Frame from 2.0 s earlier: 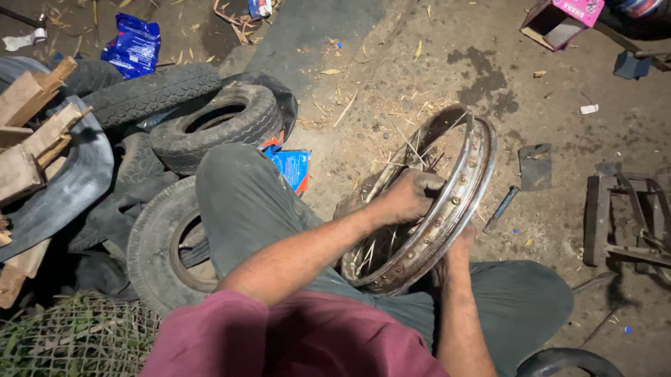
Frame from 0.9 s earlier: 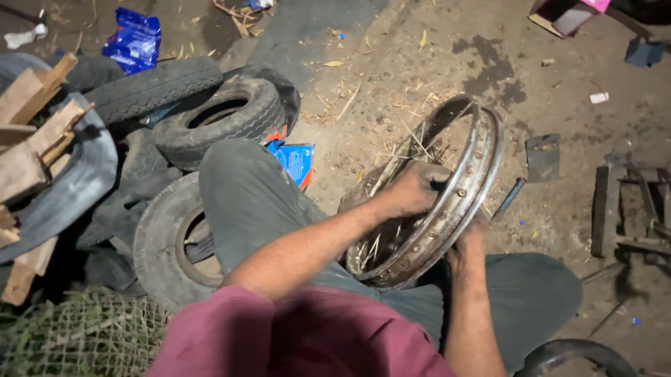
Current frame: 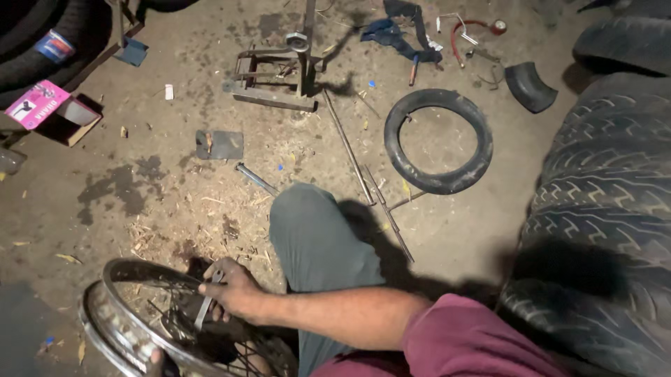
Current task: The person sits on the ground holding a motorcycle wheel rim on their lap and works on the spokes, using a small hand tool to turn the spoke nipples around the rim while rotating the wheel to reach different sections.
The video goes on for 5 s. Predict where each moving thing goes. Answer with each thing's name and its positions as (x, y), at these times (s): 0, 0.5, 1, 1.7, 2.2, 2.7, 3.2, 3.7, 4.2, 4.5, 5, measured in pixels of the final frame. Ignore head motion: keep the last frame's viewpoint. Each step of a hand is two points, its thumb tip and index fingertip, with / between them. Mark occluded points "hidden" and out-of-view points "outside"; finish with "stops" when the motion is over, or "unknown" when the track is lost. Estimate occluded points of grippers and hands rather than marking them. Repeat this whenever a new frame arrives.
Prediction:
spoked metal motorcycle wheel rim: (178, 330) (165, 320) (184, 341) (196, 333) (198, 331) (203, 324) (198, 330) (199, 329) (197, 329) (204, 323) (197, 329)
small metal spoke wrench: (208, 301) (199, 315) (226, 330) hidden hidden hidden hidden hidden hidden hidden hidden
left hand: (164, 321)/(165, 311) (175, 322)/(172, 314) (207, 348)/(194, 334) (184, 319)/(183, 299) (180, 319)/(185, 301) (185, 309)/(183, 295) (182, 310)/(186, 293) (181, 312)/(181, 292) (182, 312)/(192, 294) (184, 306)/(184, 289) (176, 307)/(177, 280)
right hand: (201, 290)/(208, 273) (192, 318)/(196, 298) (221, 330)/(231, 321) (233, 293)/(238, 294) (191, 283)/(191, 286) (169, 284)/(166, 291) (183, 279)/(179, 281) (229, 290)/(232, 289) (203, 279)/(207, 285) (192, 273)/(180, 277) (223, 297)/(214, 283)

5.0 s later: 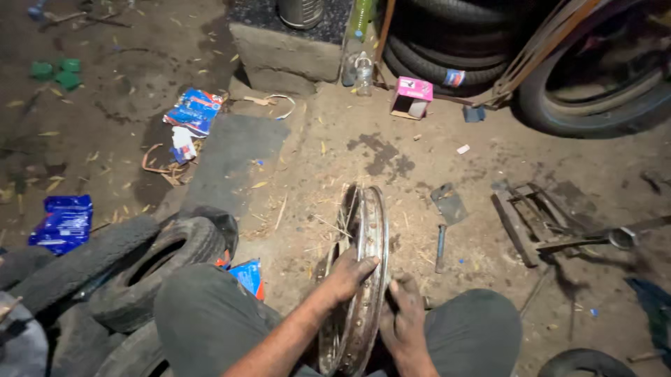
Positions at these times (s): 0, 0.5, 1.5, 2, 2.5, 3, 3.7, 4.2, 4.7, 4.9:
spoked metal motorcycle wheel rim: (356, 279) (355, 279) (356, 279) (355, 281) (350, 282) (320, 287) (303, 292) stops
small metal spoke wrench: hidden hidden hidden (383, 258) (380, 258) (331, 262) (313, 269) (313, 271) (312, 277) (310, 280)
left hand: (379, 259)/(388, 246) (375, 259)/(376, 253) (373, 257)/(374, 248) (365, 260)/(346, 246) (356, 255)/(341, 244) (313, 278)/(306, 263) (282, 281)/(276, 270) (282, 279)/(279, 269) (285, 286)/(278, 277) (286, 286)/(282, 274)
right hand: (386, 286)/(390, 273) (399, 266)/(397, 273) (377, 241)/(371, 236) (364, 261)/(362, 250) (361, 258)/(357, 249) (316, 265)/(309, 258) (303, 275)/(297, 267) (299, 275)/(293, 264) (299, 281)/(295, 273) (299, 285)/(295, 274)

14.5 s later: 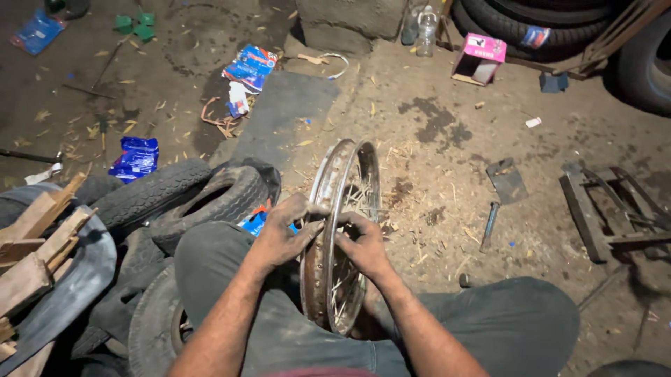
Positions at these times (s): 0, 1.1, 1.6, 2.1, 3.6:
spoked metal motorcycle wheel rim: (340, 237) (341, 236) (342, 239) (341, 238) (361, 225)
small metal spoke wrench: (349, 230) (347, 231) (348, 230) (348, 229) (413, 196)
left hand: (322, 225)/(322, 211) (323, 225)/(320, 212) (323, 224)/(320, 212) (317, 218)/(313, 209) (319, 223)/(308, 202)
right hand: (335, 235)/(334, 224) (332, 235)/(333, 224) (334, 232)/(333, 221) (333, 232)/(333, 218) (406, 204)/(410, 197)

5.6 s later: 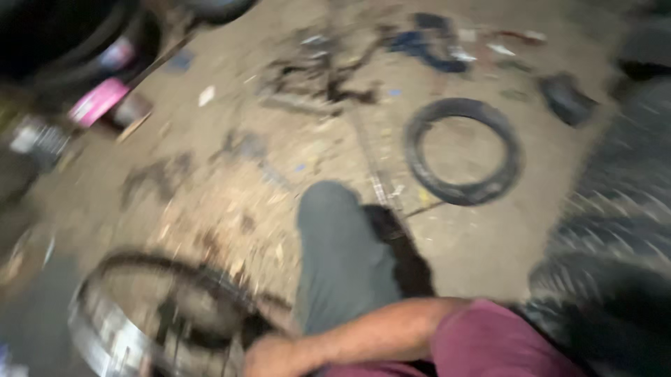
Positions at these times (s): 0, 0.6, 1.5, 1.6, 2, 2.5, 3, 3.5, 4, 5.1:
spoked metal motorcycle wheel rim: (173, 325) (185, 351) (186, 350) (185, 348) (185, 350) (188, 348) (186, 351) (179, 330) (208, 309) (202, 318)
small metal spoke wrench: hidden (226, 314) (161, 300) (170, 311) (180, 318) (185, 301) (181, 322) (181, 330) (214, 227) (238, 231)
left hand: (157, 330)/(146, 318) (138, 350)/(152, 338) (139, 349)/(155, 332) (141, 346)/(159, 331) (144, 344)/(162, 331) (145, 342)/(164, 327) (147, 340)/(164, 329) (161, 355)/(152, 339) (163, 320)/(166, 305) (171, 297)/(163, 292)
right hand: outside (212, 334)/(220, 321) (153, 296)/(155, 308) (165, 301)/(165, 309) (184, 320)/(186, 315) (174, 305)/(181, 302) (181, 335)/(180, 328) (173, 339)/(173, 332) (219, 216)/(213, 227) (237, 221)/(234, 229)

